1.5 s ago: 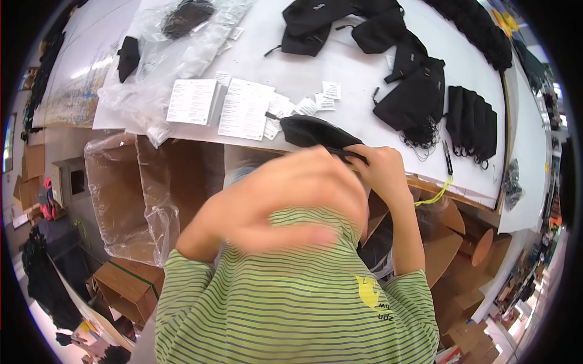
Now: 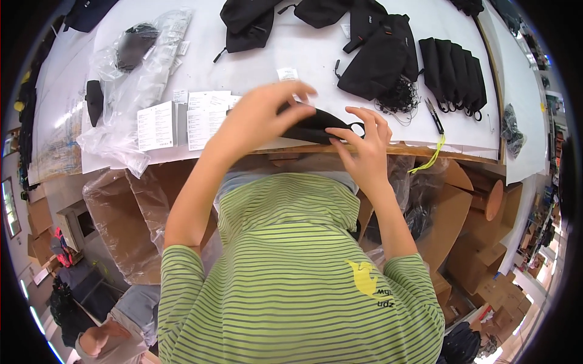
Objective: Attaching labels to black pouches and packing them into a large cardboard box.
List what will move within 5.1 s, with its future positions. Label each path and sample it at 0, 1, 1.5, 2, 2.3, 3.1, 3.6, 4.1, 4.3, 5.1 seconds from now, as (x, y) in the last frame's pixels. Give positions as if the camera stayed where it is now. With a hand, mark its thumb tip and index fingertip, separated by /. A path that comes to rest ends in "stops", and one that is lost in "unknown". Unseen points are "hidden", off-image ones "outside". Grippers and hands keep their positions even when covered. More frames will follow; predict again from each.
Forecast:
black zippered pouch: (314, 126) (312, 125) (304, 137) (293, 133) (299, 135) (303, 128) (299, 127) (263, 135) (292, 155) (305, 168)
left hand: (309, 119)/(311, 102) (299, 128)/(294, 114) (295, 155)/(293, 122) (308, 161)/(311, 150) (307, 165)/(310, 154) (304, 147)/(315, 128) (295, 145)/(301, 135) (266, 138)/(262, 124) (300, 162)/(299, 140) (309, 170)/(308, 152)
right hand: (337, 142)/(334, 133) (340, 138)/(337, 130) (327, 153)/(338, 118) (332, 146)/(338, 127) (339, 137)/(339, 129) (352, 130)/(345, 120) (326, 144)/(330, 124) (297, 157)/(298, 143) (312, 112)/(310, 92) (342, 120)/(344, 117)

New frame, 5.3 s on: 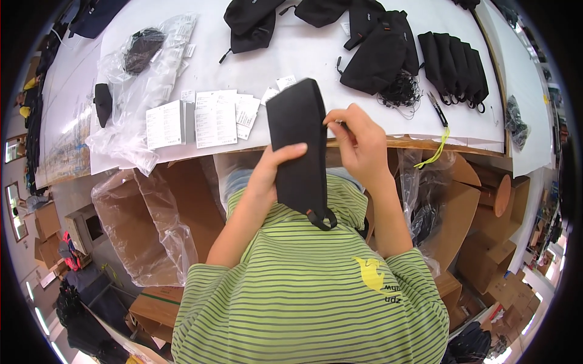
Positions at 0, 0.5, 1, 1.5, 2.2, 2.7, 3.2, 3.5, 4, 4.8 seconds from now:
black zippered pouch: (299, 141) (263, 128) (294, 116) (429, 93) (490, 75) stops
left hand: (301, 142)/(304, 136) (255, 116)/(269, 114) (274, 126)/(285, 116) (266, 124)/(272, 121) (255, 129)/(245, 107) (248, 114)/(248, 103) (255, 95)/(233, 76) (256, 118)/(232, 96) (233, 109)/(239, 93) (303, 132)/(305, 118)
right hand: (333, 124)/(333, 123) (310, 167)/(309, 161) (318, 146)/(319, 132) (443, 104)/(444, 99) (499, 103)/(502, 106) (370, 102)/(373, 97) (379, 96)/(383, 82) (367, 95)/(369, 74) (374, 107)/(380, 102) (352, 74)/(357, 72)

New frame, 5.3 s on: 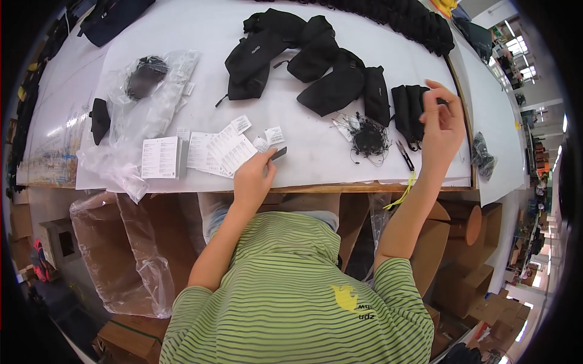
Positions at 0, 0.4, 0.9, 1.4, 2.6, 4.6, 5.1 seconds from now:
black hang tag: (277, 154) (274, 164) (286, 164) (297, 189) (308, 183) (281, 207) (289, 213)
thin black tag string: hidden (298, 170) hidden hidden (325, 170) (286, 189) (292, 188)
left hand: (273, 163)/(275, 151) (273, 169)/(272, 151) (282, 171)/(285, 153) (290, 176)/(298, 173) (234, 83)/(221, 73) (257, 177)/(256, 174) (286, 192)/(284, 190)
right hand: (435, 92)/(434, 94) (296, 161)/(301, 160) (301, 156)/(305, 156) (312, 170)/(314, 167) (329, 173)/(324, 177) (293, 193)/(294, 183) (300, 184)/(300, 183)

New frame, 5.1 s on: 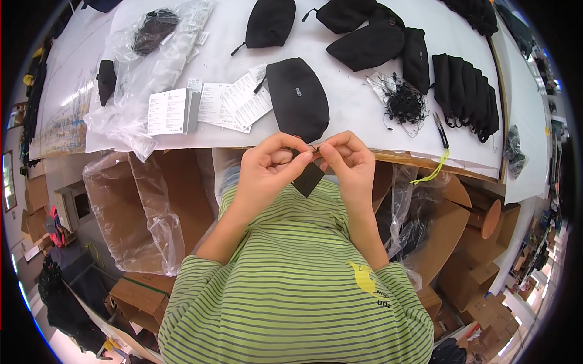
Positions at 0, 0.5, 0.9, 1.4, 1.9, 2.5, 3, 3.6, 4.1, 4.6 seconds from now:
black zippered pouch: (298, 98) (298, 98) (298, 98) (298, 98) (298, 98) (294, 94) (304, 109) (308, 142) (304, 129) (314, 121)
black hang tag: (308, 179) (307, 178) (313, 177) (312, 173) (309, 175) (313, 171) (316, 168) (336, 185) (326, 169) (327, 181)
thin black tag string: (314, 150) (312, 149) (317, 147) (309, 153) (309, 159) hidden hidden hidden hidden (345, 156)
left hand: (306, 155)/(304, 152) (303, 152)/(300, 150) (309, 153)/(307, 148) (305, 160)/(303, 156) (301, 165)/(298, 163) (313, 192)/(311, 183) (293, 128)/(301, 111) (296, 156)/(296, 143) (290, 142)/(293, 133) (303, 146)/(302, 132)
right hand: (324, 146)/(323, 145) (321, 145)/(320, 145) (322, 146)/(324, 146) (313, 152)/(317, 153) (313, 159)/(317, 159) (292, 133)/(299, 114) (339, 130)/(340, 123) (331, 152)/(332, 148) (333, 128)/(332, 128) (329, 166)/(341, 156)

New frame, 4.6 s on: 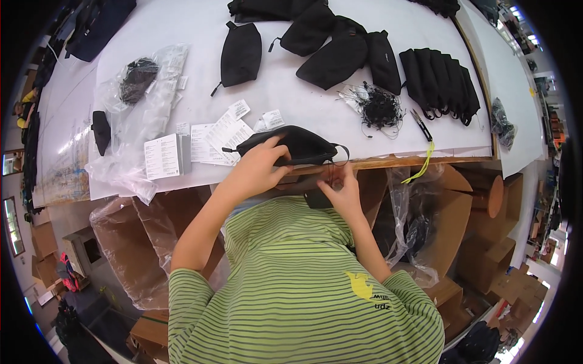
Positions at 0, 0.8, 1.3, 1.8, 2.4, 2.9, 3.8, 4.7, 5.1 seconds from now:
black zippered pouch: (293, 146) (300, 136) (304, 147) (303, 148) (296, 150) (293, 153) (287, 147) (277, 136) (271, 156)
black hang tag: (319, 197) (420, 142) (396, 117) (398, 123) (294, 118) (287, 127) hidden hidden hidden
thin black tag string: (332, 171) (378, 140) (370, 138) (372, 137) hidden hidden hidden hidden hidden
small white sachet: (272, 119) (272, 119) (272, 119) (272, 119) hidden hidden (280, 100) hidden hidden
left hand: (288, 170)/(285, 158) (292, 147)/(289, 138) (297, 158)/(295, 151) (296, 159)/(293, 149) (300, 153)/(276, 120) (287, 140)/(267, 121) (280, 111)/(273, 105) (256, 142)/(228, 124) (276, 156)/(274, 138)
right hand: (318, 183)/(328, 172) (424, 145)/(423, 141) (406, 117)/(389, 115) (402, 122)/(391, 118) (303, 111)/(317, 112) (305, 129)/(312, 125) (309, 155)/(318, 149) (315, 149)/(322, 140) (310, 116)/(291, 105)

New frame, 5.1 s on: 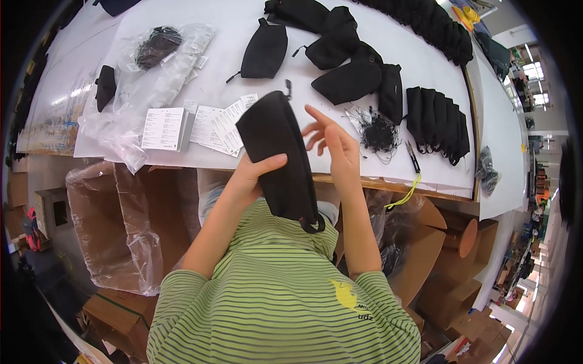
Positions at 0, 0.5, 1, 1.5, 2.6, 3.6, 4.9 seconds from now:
black zippered pouch: (278, 153) (287, 166) (266, 143) (257, 136) (248, 138) (253, 135) (293, 169)
left hand: (282, 155)/(281, 138) (294, 157)/(291, 146) (263, 125)/(274, 127) (253, 112)/(264, 123) (243, 118)/(256, 125) (260, 152)/(269, 144) (289, 199)/(297, 171)
right hand: (326, 124)/(309, 110) (314, 131)/(320, 129) (288, 165)/(292, 160) (269, 182)/(274, 177) (263, 175)/(267, 169) (285, 199)/(279, 196) (334, 143)/(335, 139)

